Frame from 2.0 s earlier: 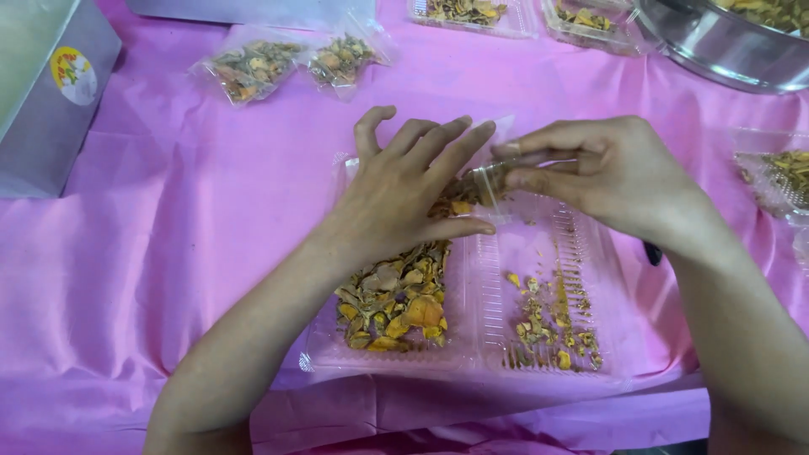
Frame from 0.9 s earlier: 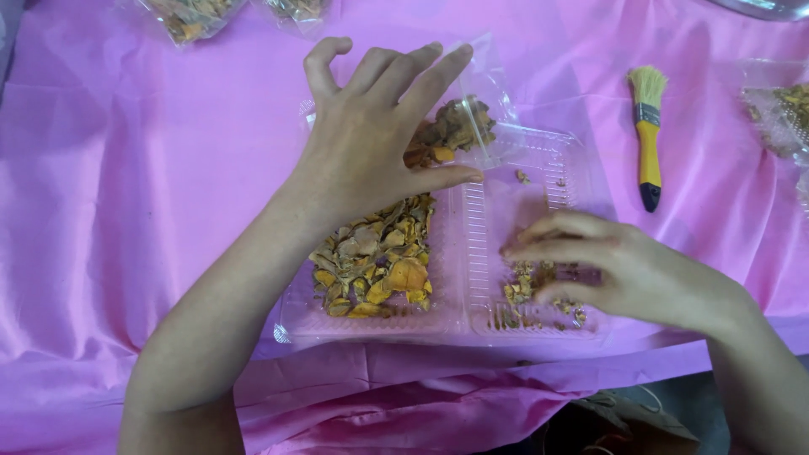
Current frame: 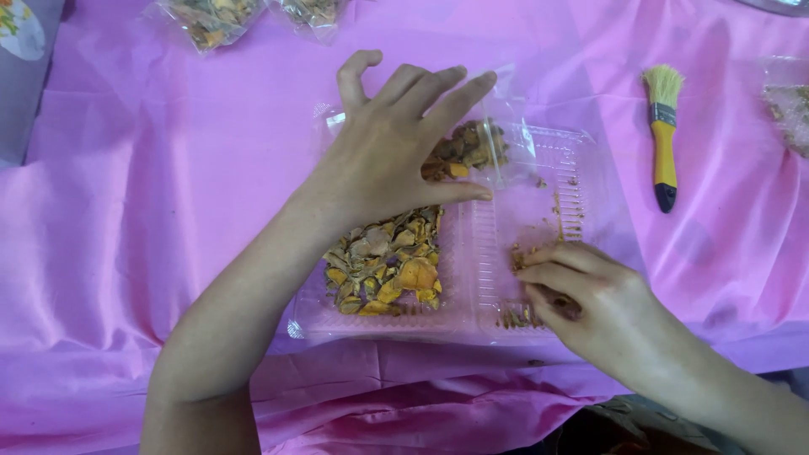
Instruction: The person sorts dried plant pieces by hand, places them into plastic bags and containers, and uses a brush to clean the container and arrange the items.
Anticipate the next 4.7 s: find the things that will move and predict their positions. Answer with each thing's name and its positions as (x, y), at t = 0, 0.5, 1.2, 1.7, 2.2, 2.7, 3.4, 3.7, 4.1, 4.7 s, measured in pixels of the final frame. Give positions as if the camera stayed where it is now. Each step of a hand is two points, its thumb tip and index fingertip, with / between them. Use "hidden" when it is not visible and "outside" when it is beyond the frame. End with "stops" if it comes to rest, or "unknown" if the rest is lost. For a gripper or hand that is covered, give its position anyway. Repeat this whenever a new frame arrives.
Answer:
clear zip bag of dried plant pieces: (470, 144) (473, 155) (385, 56) (431, 96) (402, 72) (434, 103) (475, 166) (486, 183) (493, 195) (472, 226)
pinch of small dried plant crumbs: (521, 260) (578, 161) hidden hidden hidden hidden hidden hidden hidden hidden
left hand: (489, 200)/(484, 80) (488, 206)/(492, 89) (419, 71)/outside (490, 142)/(420, 23) (467, 131)/(345, 8) (469, 150)/(401, 36) (434, 119)/(450, 84) (456, 146)/(477, 116) (473, 171)/(493, 134) (450, 147)/(460, 146)
right hand: (527, 292)/(517, 277) (600, 172)/(591, 146) outside (461, 135)/(473, 10) (461, 168)/(457, 72) (509, 106)/(491, 59) (560, 98)/(524, 96) (520, 139)/(512, 111) (528, 138)/(513, 121) (524, 151)/(478, 145)

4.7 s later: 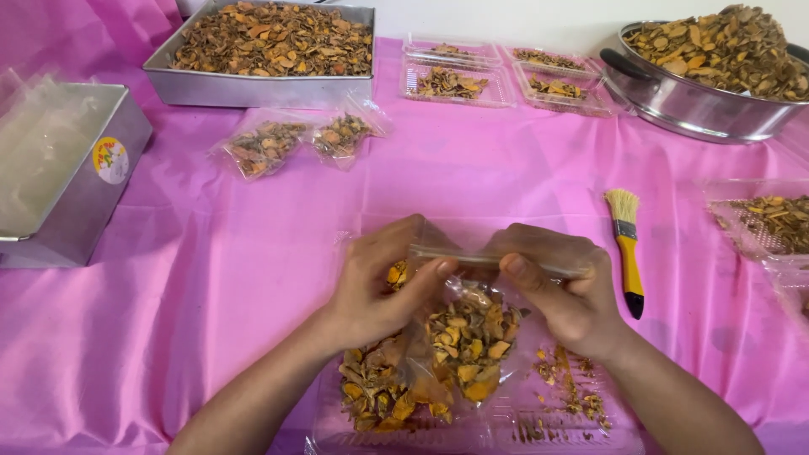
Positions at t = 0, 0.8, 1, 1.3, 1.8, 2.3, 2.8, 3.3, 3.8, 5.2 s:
clear zip bag of dried plant pieces: (470, 322) (459, 340) (462, 342) (459, 339) (468, 333) (468, 330) (468, 308) (320, 126) (247, 127) (234, 134)
open clear clamshell container with dried pieces: (475, 345) (475, 345) (475, 345) (475, 345) (475, 345) (475, 345) (475, 345) (475, 345) (475, 345) (472, 299)
left hand: (449, 261)/(456, 260) (460, 271)/(454, 266) (463, 273)/(458, 274) (454, 261)/(456, 265) (444, 261)/(456, 259) (451, 264)/(458, 227) (426, 244)/(458, 241) (273, 147)/(227, 110) (322, 159)/(249, 106) (419, 333)/(438, 265)
right hand: (504, 263)/(470, 259) (516, 266)/(478, 285) (508, 265)/(471, 279) (503, 263)/(458, 272) (513, 238)/(482, 277) (541, 221)/(476, 277) (544, 200)/(467, 247) (508, 202)/(472, 194) (468, 249)/(451, 240) (614, 220)/(657, 216)

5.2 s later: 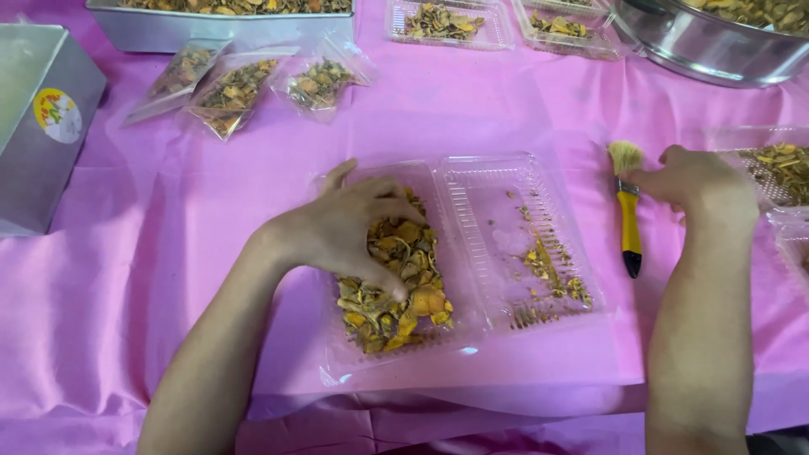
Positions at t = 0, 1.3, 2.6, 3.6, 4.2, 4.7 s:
yellow-handled brush: (628, 205) (585, 207) (600, 128) (607, 179) (554, 164) (507, 227)
open clear clamshell container with dried pieces: (458, 259) (451, 246) (451, 246) (451, 246) (439, 243) (450, 245)
left hand: (404, 296)/(425, 224) (406, 194)/(418, 189) (411, 194)/(413, 190) (412, 181)/(415, 180) (421, 188)/(428, 184) (413, 180)/(419, 174)
right hand: (615, 172)/(661, 166) (565, 213)/(581, 195) (634, 148)/(622, 113) (605, 113)/(612, 121) (610, 158)/(629, 156) (487, 298)/(499, 294)

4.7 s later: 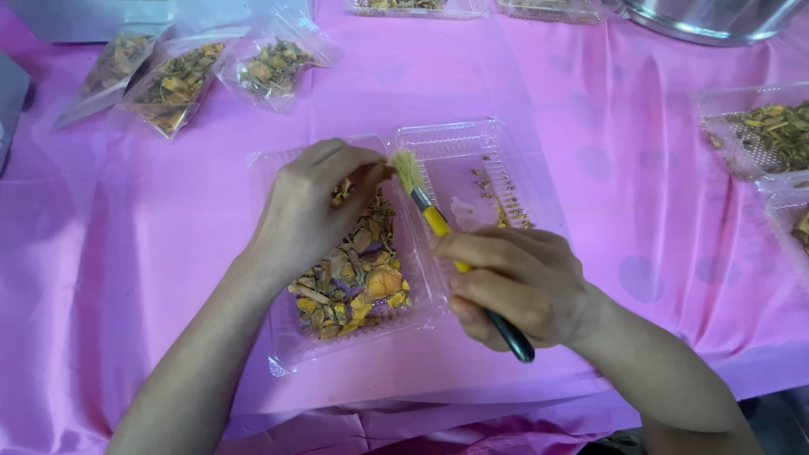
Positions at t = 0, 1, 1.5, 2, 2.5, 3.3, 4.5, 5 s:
yellow-handled brush: (449, 240) (443, 238) (463, 231) (468, 230) (462, 237) (466, 241) (528, 179) (552, 158)
dried orange-brown plant slice: (384, 171) (366, 164) (371, 157) (381, 172) (384, 178) (373, 169) (384, 174) (384, 169)
left hand: (379, 170)/(384, 163) (366, 158)/(380, 157) (363, 151)/(375, 152) (370, 166)/(385, 160) (374, 171)/(390, 168) (367, 160)/(382, 154) stops
right hand: (459, 299)/(474, 291) (481, 296)/(442, 266) (498, 302)/(466, 257) (505, 274)/(466, 248) (498, 277)/(460, 259) (506, 290)/(468, 264) (588, 170)/(545, 176) (607, 154)/(562, 160)

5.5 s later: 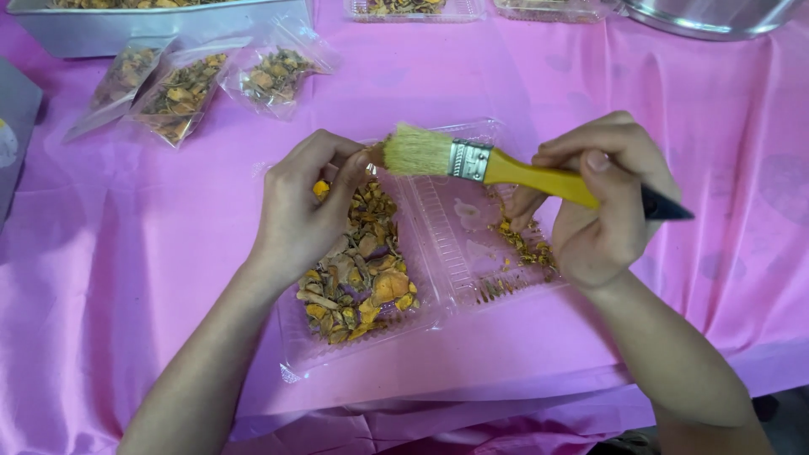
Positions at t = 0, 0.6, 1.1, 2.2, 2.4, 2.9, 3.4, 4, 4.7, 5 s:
yellow-handled brush: (525, 174) (500, 246) (501, 243) (511, 224) (509, 229) (503, 219) (496, 228) (492, 221) (506, 203) (509, 196)
dried orange-brown plant slice: (377, 154) (393, 173) (392, 171) (390, 179) (392, 181) (377, 175) (377, 173) (385, 170) (383, 161) (389, 161)
left hand: (362, 157)/(368, 165) (366, 177)/(384, 169) (370, 173)/(386, 168) (376, 177)/(387, 175) (378, 178)/(391, 180) (366, 167)/(380, 166) (372, 162)/(382, 165) (376, 162)/(385, 166) (367, 154)/(380, 159) (376, 157)/(386, 161)
right hand: (594, 154)/(551, 156) (564, 253)/(522, 252) (552, 254)/(510, 246) (561, 227)/(518, 221) (556, 229)/(519, 225) (566, 223)/(530, 223) (566, 244)/(529, 226) (554, 257)/(513, 224) (565, 244)/(525, 220) (561, 236)/(521, 218)

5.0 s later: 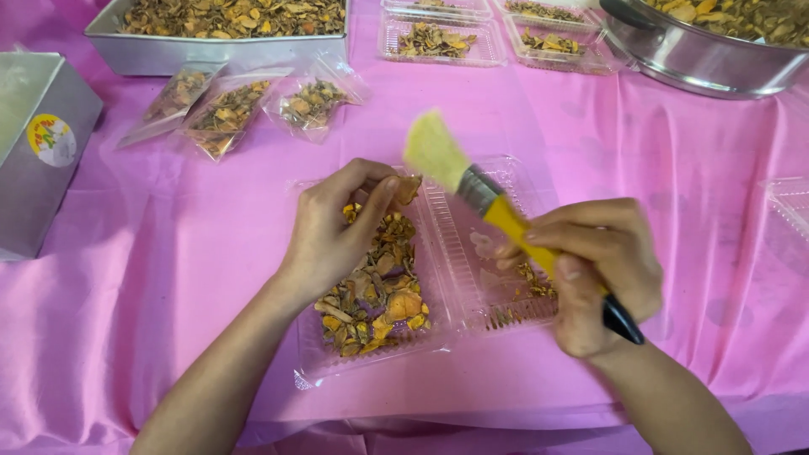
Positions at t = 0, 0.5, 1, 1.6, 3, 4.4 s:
yellow-handled brush: (516, 227) (511, 251) (537, 224) (528, 233) (540, 226) (522, 281)
dried orange-brown plant slice: (407, 188) (401, 203) (403, 200) (392, 186) (395, 187) (396, 170)
left hand: (396, 183)/(404, 188) (402, 192)/(404, 192) (391, 186)/(398, 193) (381, 177)/(388, 185) (382, 178)/(387, 183) (390, 183)/(387, 183)
right hand: (561, 266)/(525, 248) (557, 267)/(524, 257) (599, 257)/(568, 234) (614, 262)/(574, 246) (621, 246)/(582, 231) (575, 247)/(533, 260)

